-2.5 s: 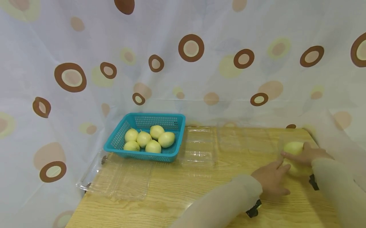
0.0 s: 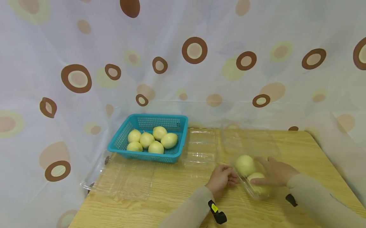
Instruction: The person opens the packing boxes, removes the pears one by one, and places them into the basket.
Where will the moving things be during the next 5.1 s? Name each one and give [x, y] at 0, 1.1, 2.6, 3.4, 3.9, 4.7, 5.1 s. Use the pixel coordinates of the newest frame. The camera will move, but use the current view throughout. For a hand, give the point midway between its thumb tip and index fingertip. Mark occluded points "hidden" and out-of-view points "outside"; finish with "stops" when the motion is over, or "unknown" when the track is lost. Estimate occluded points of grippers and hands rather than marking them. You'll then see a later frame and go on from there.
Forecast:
clear plastic clamshell box: [252, 177] [245, 175] [243, 168] [243, 168] [242, 168] [244, 166] [244, 165]
pale yellow pear: [245, 165] [233, 171] [231, 167] stops
large pale yellow pear: [259, 184] [255, 178] [252, 170] stops
left hand: [235, 166] [243, 185] [258, 181] stops
right hand: [255, 167] [250, 167] [266, 182] [268, 181] [268, 181] [268, 171] [273, 166]

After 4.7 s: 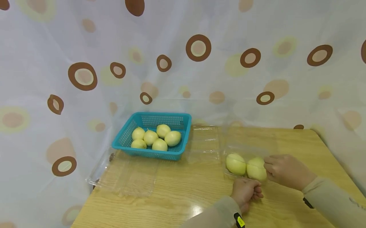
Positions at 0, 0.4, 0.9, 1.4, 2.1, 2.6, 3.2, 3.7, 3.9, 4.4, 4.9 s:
clear plastic clamshell box: [248, 164] [248, 162] [249, 159] [248, 155] stops
pale yellow pear: [236, 164] [236, 164] [236, 164] [236, 164] [237, 165] [239, 167] [238, 166] [241, 168] stops
left hand: [262, 181] [261, 180] [261, 179] [261, 179] [264, 181] [265, 182] [260, 180] [251, 158] [250, 158] [248, 165] [246, 170]
right hand: [272, 168] [277, 163] [277, 150] [275, 136] [274, 131] [275, 130] [276, 138] [275, 150] [275, 155] [270, 162] [270, 162]

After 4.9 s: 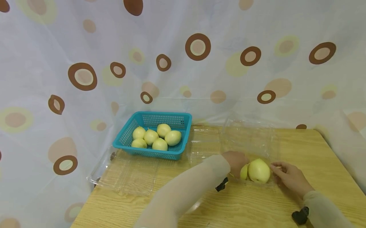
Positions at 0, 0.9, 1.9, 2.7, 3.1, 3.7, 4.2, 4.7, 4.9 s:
pale yellow pear: [241, 169] [246, 160] [187, 128] [171, 141] [173, 145] stops
left hand: [246, 170] [251, 159] [194, 127] [178, 137] [179, 141] [182, 135] [220, 141] [254, 159] [258, 159]

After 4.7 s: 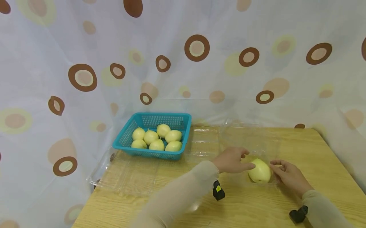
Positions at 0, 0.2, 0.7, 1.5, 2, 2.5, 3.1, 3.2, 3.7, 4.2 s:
large pale yellow pear: [260, 171] [260, 171] [260, 171] [260, 171] [259, 170] [254, 159] [225, 140] [215, 137] [178, 130] [167, 132]
left hand: [253, 158] [257, 158] [265, 167] [264, 168] [263, 167] [258, 156] [230, 137] [221, 132] [185, 127] [173, 128]

